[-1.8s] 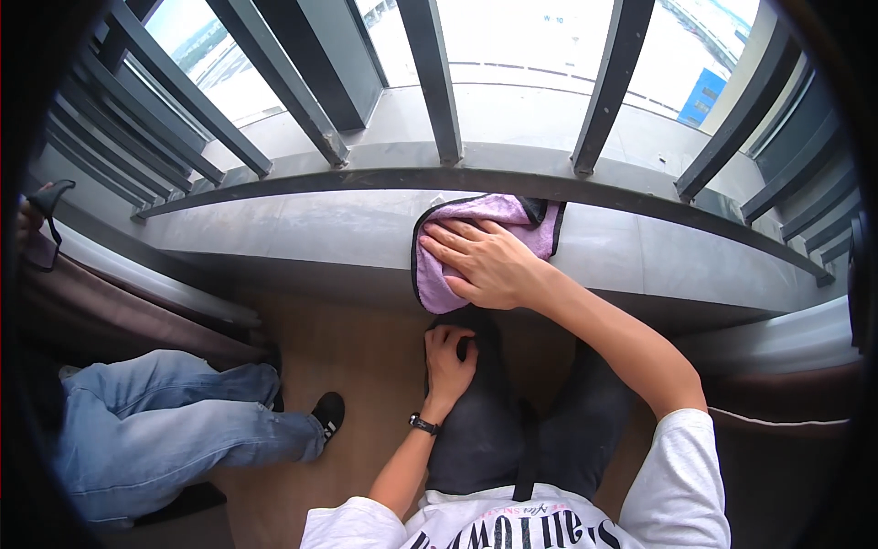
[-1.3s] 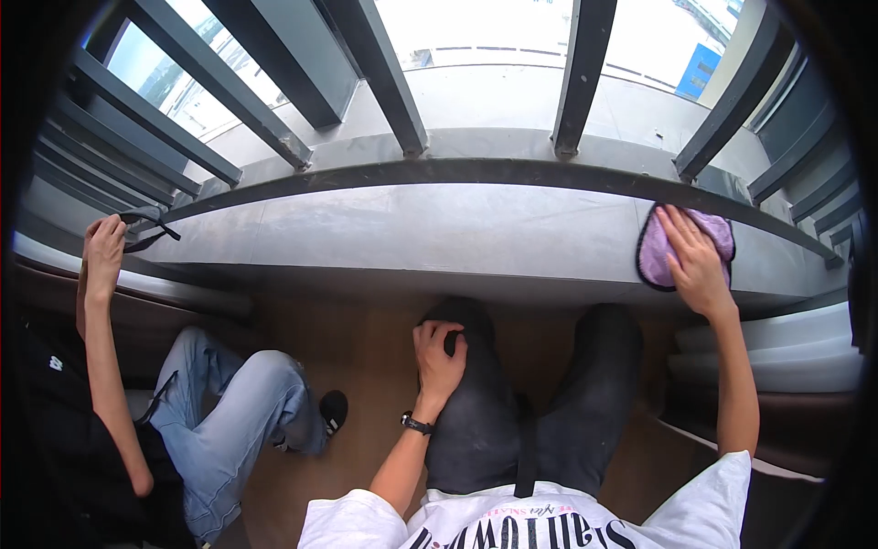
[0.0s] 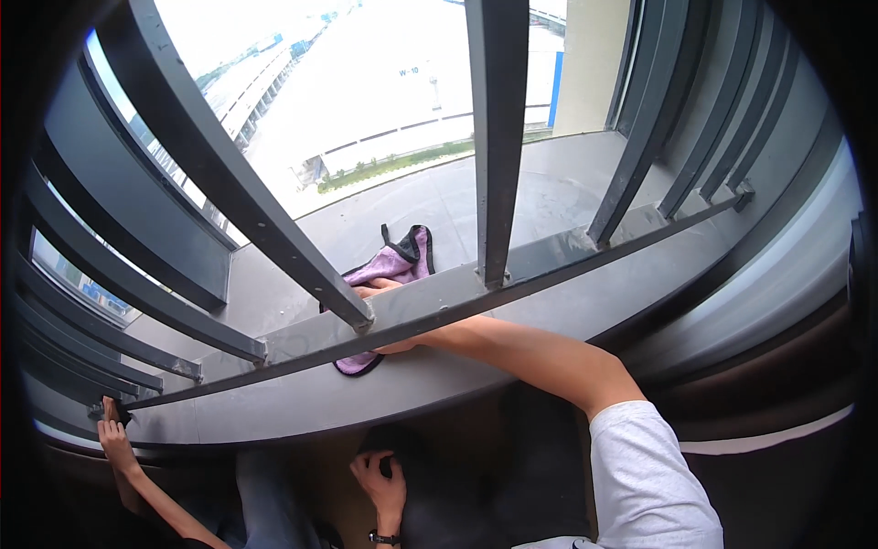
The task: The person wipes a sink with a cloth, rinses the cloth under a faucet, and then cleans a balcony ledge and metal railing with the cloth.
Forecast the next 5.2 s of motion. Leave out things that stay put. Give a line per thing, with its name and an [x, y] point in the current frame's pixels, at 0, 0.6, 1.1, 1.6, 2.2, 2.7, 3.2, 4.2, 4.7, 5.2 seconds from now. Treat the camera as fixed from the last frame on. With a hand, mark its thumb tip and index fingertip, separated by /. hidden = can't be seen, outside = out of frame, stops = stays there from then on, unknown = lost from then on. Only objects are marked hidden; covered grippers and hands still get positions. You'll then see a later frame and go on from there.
purple and dark gray cloth: [384, 288] [537, 173] [694, 238] [699, 240] [624, 264] [462, 250] [506, 348] [583, 384] [543, 407] [506, 417]
left hand: [392, 462]/[391, 455] [384, 467]/[379, 459] [385, 459]/[380, 450] [401, 453]/[397, 446] [402, 451]/[399, 445] [400, 453]/[397, 447] [398, 454]/[397, 449] [464, 449]/[459, 423] [444, 448]/[469, 421] [422, 443]/[432, 410]
right hand: [364, 341]/[342, 313] [513, 171]/[515, 155] [670, 218]/[679, 205] [704, 243]/[706, 231] [584, 251]/[583, 242] [428, 277]/[412, 250] [489, 377]/[463, 357] [641, 342]/[596, 327] [624, 376]/[578, 360] [594, 365]/[547, 378]

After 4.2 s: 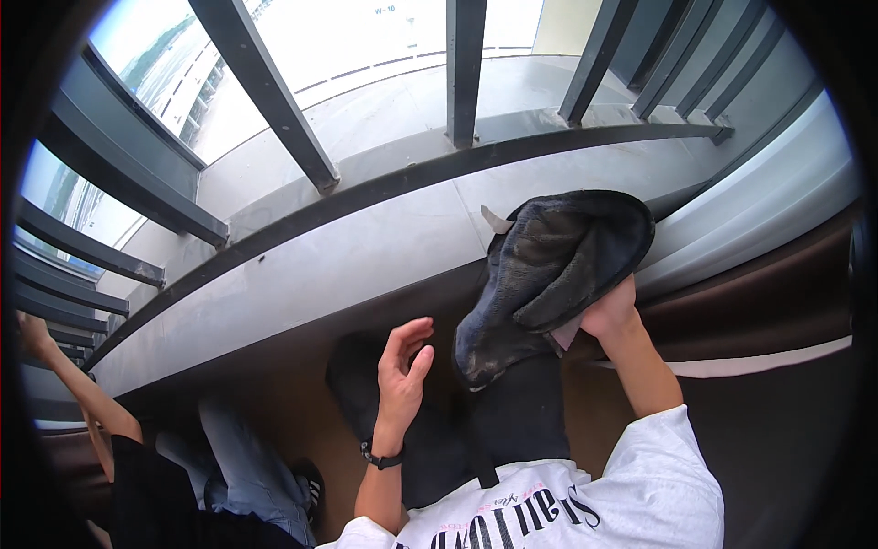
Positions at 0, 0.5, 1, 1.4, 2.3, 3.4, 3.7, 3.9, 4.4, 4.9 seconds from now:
purple and dark gray cloth: [556, 274] [514, 293] [475, 307] [458, 308] [505, 314] [460, 241] [465, 228] [455, 225] [304, 233] [381, 118]
left hand: [432, 348]/[426, 320] [410, 340]/[436, 313] [386, 332]/[396, 297] [357, 306]/[355, 266] [413, 313]/[404, 284] [374, 280]/[362, 263] [383, 364]/[384, 358] [368, 366]/[367, 361] [387, 363]/[386, 357] [393, 361]/[393, 355]
right hand: [615, 233]/[567, 216] [598, 264]/[549, 243] [567, 259]/[517, 270] [565, 257]/[510, 259] [569, 314]/[517, 287] [471, 248]/[460, 228] [458, 225]/[461, 222] [457, 237]/[454, 227] [273, 249]/[263, 237] [358, 120]/[367, 107]

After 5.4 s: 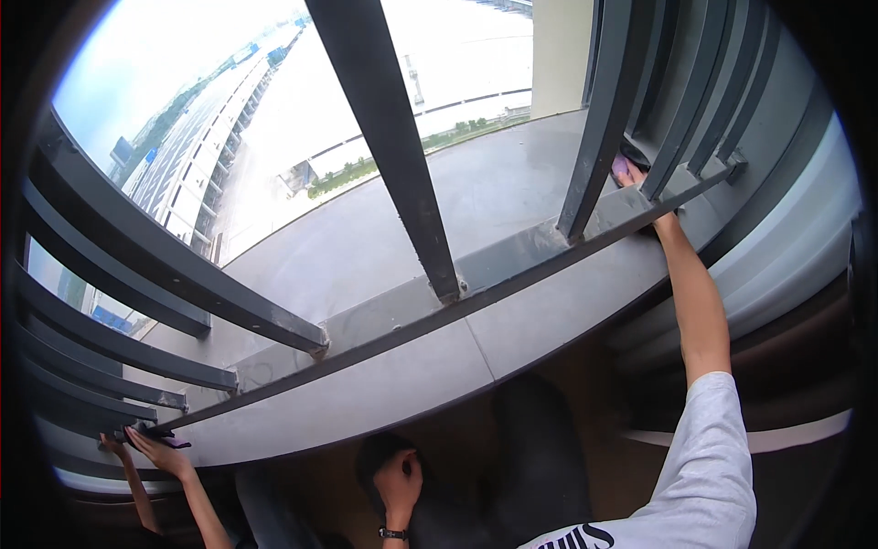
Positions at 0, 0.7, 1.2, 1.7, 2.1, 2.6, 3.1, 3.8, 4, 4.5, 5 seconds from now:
purple and dark gray cloth: [634, 170] [611, 229] [350, 296] [284, 381] [271, 422] [420, 284] [679, 240] [505, 333] [390, 376] [307, 342] [386, 211]
left hand: [413, 460]/[413, 455] [415, 453]/[414, 446] [421, 454]/[420, 446] [456, 457]/[454, 453] [455, 457]/[452, 450] [440, 457]/[442, 450] [442, 451]/[443, 443] [423, 454]/[421, 445] [429, 452]/[428, 445] [422, 461]/[422, 456] [429, 459]/[428, 452]
right hand: [618, 176]/[624, 167] [581, 219]/[581, 197] [329, 310]/[313, 281] [242, 383]/[236, 371] [260, 469]/[254, 450] [415, 285]/[416, 272] [658, 221]/[658, 206] [455, 349]/[453, 319] [337, 403]/[333, 372] [289, 347]/[286, 333] [354, 216]/[361, 200]

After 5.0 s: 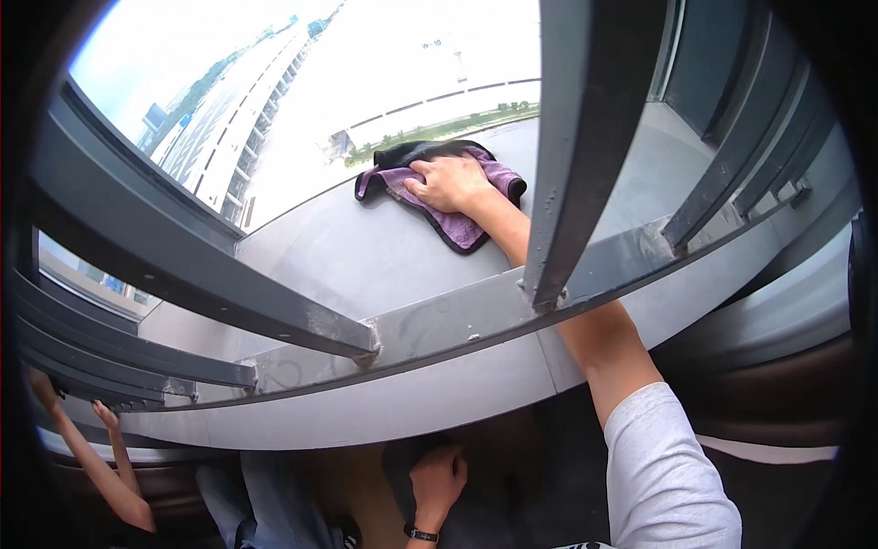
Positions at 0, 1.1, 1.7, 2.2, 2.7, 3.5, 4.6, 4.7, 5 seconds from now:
purple and dark gray cloth: [442, 185] [691, 160] [752, 230] [743, 253] [721, 266] [723, 265] [511, 176] [509, 173] [469, 208]
right hand: [407, 188]/[414, 171] [663, 129]/[664, 125] [735, 204]/[739, 195] [735, 241]/[742, 230] [714, 261]/[716, 243] [729, 247]/[722, 231] [495, 172]/[493, 152] [490, 179]/[487, 159] [464, 225]/[463, 196]

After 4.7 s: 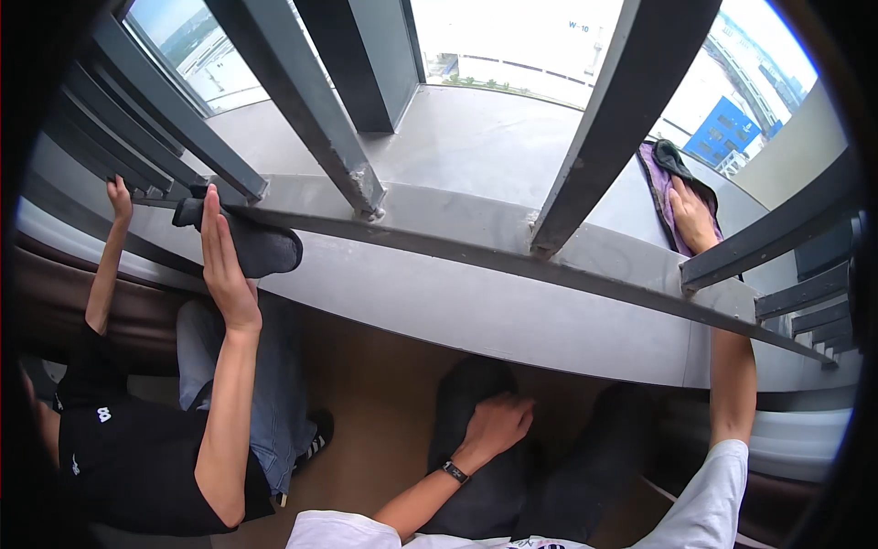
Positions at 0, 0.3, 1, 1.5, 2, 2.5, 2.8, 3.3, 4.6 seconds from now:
purple and dark gray cloth: [680, 198] [646, 203] [663, 230] [641, 233] [548, 147] [454, 148] [480, 178] [473, 153] [775, 370]
left hand: [524, 410]/[525, 404] [519, 401]/[518, 398] [528, 397]/[530, 391] [485, 387]/[489, 381] [489, 402]/[490, 396] [487, 402]/[487, 397] [489, 401]/[490, 396] [482, 404]/[484, 399] [463, 394]/[466, 390]
right hand: [668, 193]/[668, 175] [639, 213]/[642, 190] [644, 244]/[644, 235] [629, 243]/[633, 232] [520, 153]/[524, 146] [419, 156]/[413, 142] [420, 213]/[417, 200] [466, 160]/[464, 146] [782, 344]/[785, 339]

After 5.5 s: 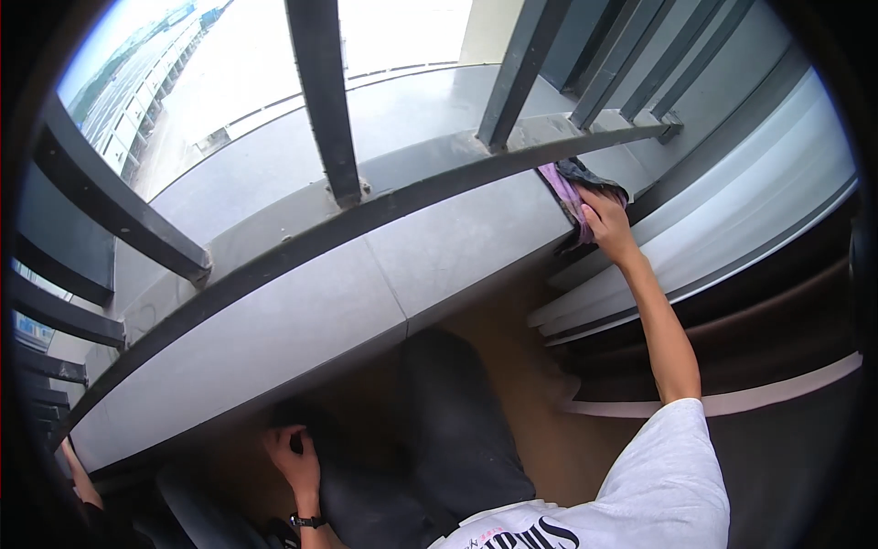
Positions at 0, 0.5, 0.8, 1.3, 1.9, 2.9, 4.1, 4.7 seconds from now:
purple and dark gray cloth: [583, 199] [550, 226] [537, 225] [509, 202] [486, 239] [457, 186] [170, 410] [185, 366]
left hand: [295, 437]/[294, 432] [275, 442]/[255, 430] [225, 422]/[195, 407] [308, 438]/[300, 436] [301, 423]/[298, 439] [313, 429]/[313, 430] [310, 415]/[302, 402] [312, 421]/[311, 425]
right hand: [583, 214]/[573, 192] [535, 224]/[521, 200] [511, 213]/[498, 192] [490, 204]/[477, 189] [447, 240]/[440, 214] [429, 180]/[426, 164] [171, 453]/[163, 447] [164, 370]/[159, 336]

